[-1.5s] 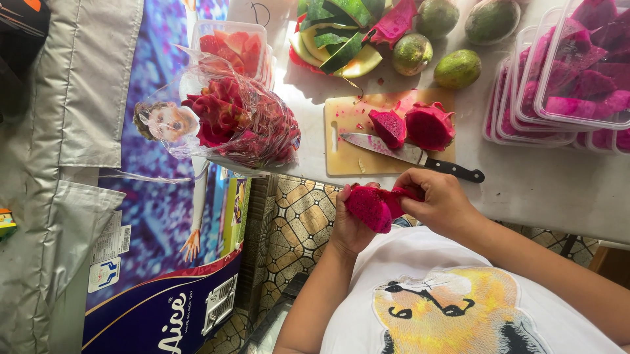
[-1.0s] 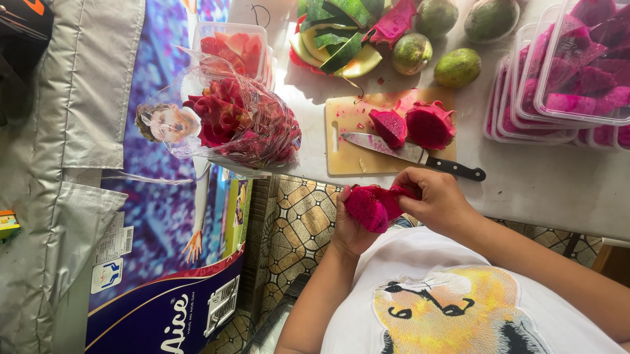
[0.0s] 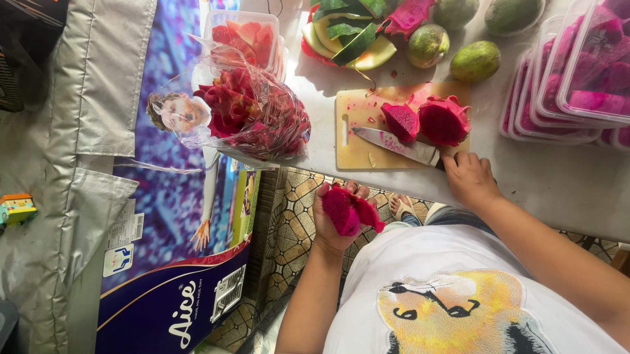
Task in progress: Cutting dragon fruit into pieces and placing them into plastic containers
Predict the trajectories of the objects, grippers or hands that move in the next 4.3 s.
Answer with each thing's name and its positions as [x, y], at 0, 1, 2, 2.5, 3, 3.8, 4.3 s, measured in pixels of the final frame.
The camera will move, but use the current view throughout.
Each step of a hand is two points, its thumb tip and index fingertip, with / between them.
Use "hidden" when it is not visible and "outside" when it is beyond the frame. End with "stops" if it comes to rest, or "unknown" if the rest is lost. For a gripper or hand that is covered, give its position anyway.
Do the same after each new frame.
dragon fruit wedge with peel: [346, 210] [348, 186] [284, 178] [191, 125] [172, 137] [482, 161] outside
black-handled knife: [421, 152] [451, 208] [393, 182] [287, 119] [289, 106] [585, 166] outside
left hand: [324, 184]/[349, 190] [315, 177]/[339, 170] [244, 176]/[273, 160] [146, 113]/[170, 124] [126, 140]/[159, 139] [442, 132]/[489, 130] outside
right hand: [454, 169]/[449, 161] [501, 236]/[494, 210] [422, 193]/[418, 169] [324, 130]/[341, 121] [330, 119]/[345, 116] [595, 226]/[589, 203] outside

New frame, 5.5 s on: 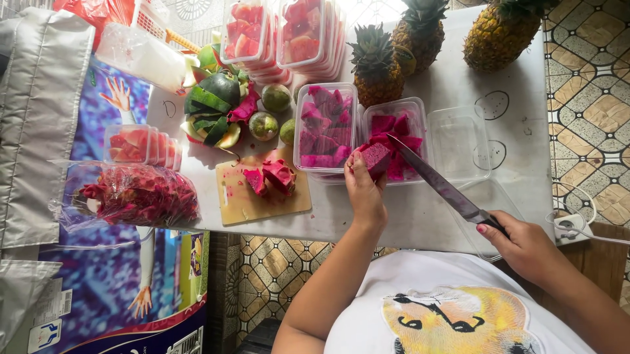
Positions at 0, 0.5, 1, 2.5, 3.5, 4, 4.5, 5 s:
dragon fruit wedge with peel: [375, 158] [381, 149] [387, 145] [340, 167] [379, 151] [383, 144] [386, 143] [382, 147]
black-handled knife: [455, 197] [454, 198] [455, 198] [470, 195] [463, 196] [459, 205] stops
left hand: [356, 156]/[359, 151] [358, 155]/[365, 142] [368, 150]/[373, 143] [310, 179]/[327, 166] [356, 160]/[362, 144] [361, 154]/[367, 138] [369, 153]/[374, 139] [380, 154]/[369, 144]
right hand: [483, 229]/[480, 225] [495, 241]/[493, 222] [488, 235]/[487, 229] [508, 228]/[516, 226] [519, 239]/[516, 215] [517, 247]/[512, 223] [501, 246]/[499, 231] [503, 245]/[503, 225]

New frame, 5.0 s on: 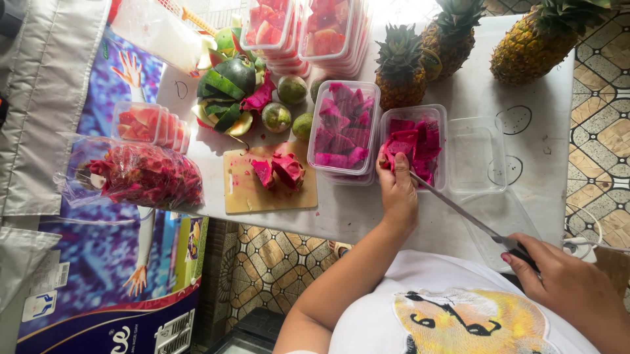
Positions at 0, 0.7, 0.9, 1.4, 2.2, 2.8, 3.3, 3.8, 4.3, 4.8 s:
dragon fruit wedge with peel: [399, 150] [398, 159] [400, 160] [372, 175] [243, 230] [94, 216] [93, 165] [85, 164] [86, 168] [96, 166]
black-handled knife: [471, 218] [463, 220] [463, 215] [497, 203] [386, 231] [336, 196] [326, 195] stops
clear plastic lid: [498, 226] [498, 226] [498, 226] [498, 226] [498, 226] [498, 226] [498, 226] [498, 226] [502, 231] [476, 172]
left hand: [397, 157]/[385, 146] [393, 164]/[390, 156] [391, 166]/[388, 160] [366, 189]/[356, 175] [224, 246]/[236, 230] [60, 237]/[79, 227] [95, 150]/[101, 163] [83, 152]/[73, 166] [92, 162]/[69, 156] [378, 205]/[370, 188]
right hand: [512, 262]/[514, 242] [499, 264]/[502, 245] [500, 261]/[503, 240] [525, 246]/[531, 234] [423, 247]/[416, 229] [358, 208]/[352, 191] [373, 229]/[362, 221] [470, 233]/[503, 209] [473, 256]/[508, 208] [462, 217]/[498, 169]

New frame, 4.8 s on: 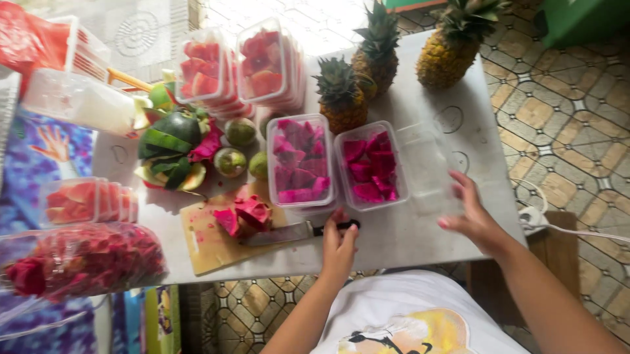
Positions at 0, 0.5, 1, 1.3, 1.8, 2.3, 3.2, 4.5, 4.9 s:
clear plastic lid: [433, 177] [391, 146] [407, 140] [398, 141] [401, 135] [399, 141] [405, 141] [414, 141] [414, 141]
left hand: [353, 228]/[342, 211] [361, 214]/[359, 205] [355, 203]/[352, 195] [359, 202]/[357, 192] [365, 199]/[362, 193] [387, 211]/[381, 206] [374, 210]/[371, 204] [379, 173]/[376, 170] [385, 176]/[388, 164]
right hand: [433, 221]/[450, 169] [381, 174]/[389, 132] [409, 147]/[410, 125] [394, 157]/[399, 126] [407, 142]/[397, 124] [415, 151]/[404, 131] [420, 157]/[407, 132] [425, 155]/[414, 129] [427, 154]/[415, 129]

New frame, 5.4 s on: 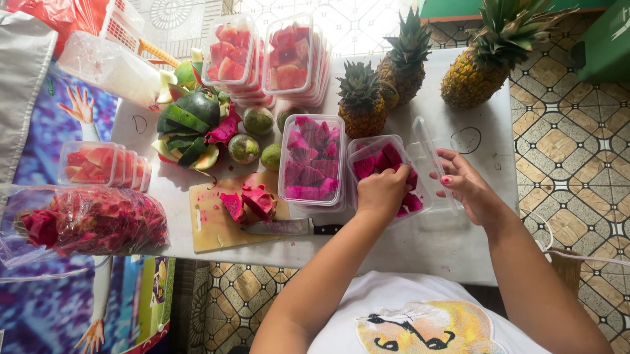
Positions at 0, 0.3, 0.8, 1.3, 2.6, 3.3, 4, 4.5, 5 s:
clear container of dragon fruit pieces: [386, 177] [386, 177] [386, 177] [379, 179] [376, 178] [401, 255] [414, 252] stops
clear plastic lid: [431, 162] [431, 161] [426, 167] [393, 170] [374, 184] [396, 253] [413, 247] stops
left hand: [403, 183]/[403, 176] [405, 190]/[404, 174] [409, 181]/[402, 168] [368, 201]/[362, 189] [333, 255]/[330, 249] [387, 255]/[379, 238] [417, 265]/[404, 237] [409, 262]/[398, 241] [406, 261]/[393, 240]
right hand: [444, 179]/[436, 150] [443, 178]/[435, 151] [436, 186]/[438, 154] [389, 200]/[405, 158] [379, 211]/[396, 164] [431, 287]/[400, 252] [420, 290]/[409, 238] [413, 287]/[404, 241] [401, 284]/[389, 245]

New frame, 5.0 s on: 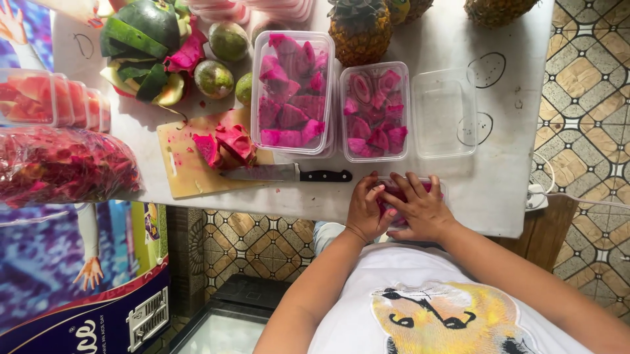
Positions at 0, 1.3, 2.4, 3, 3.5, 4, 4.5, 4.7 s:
clear container of dragon fruit pieces: [408, 204] [410, 204] [361, 112] stops
clear plastic lid: [408, 202] [408, 205] [360, 110] stops
empty clear plastic container: [445, 113] [445, 113] [440, 106] [354, 179] [358, 235] [364, 239] [363, 245] [363, 248]
left hand: [395, 211]/[383, 188] [292, 238]/[279, 227] [268, 237]/[253, 227] [271, 221]/[250, 164] [297, 201]/[291, 168] [303, 192]/[296, 162] [302, 205]/[300, 170] [304, 208]/[301, 172]
right hand: [388, 233]/[379, 193] [439, 169]/[434, 169] [404, 138]/[457, 84] [374, 251]/[381, 143] [391, 147]/[371, 124] [341, 143]/[325, 147] [354, 163]/[342, 165] [362, 166]/[347, 170]

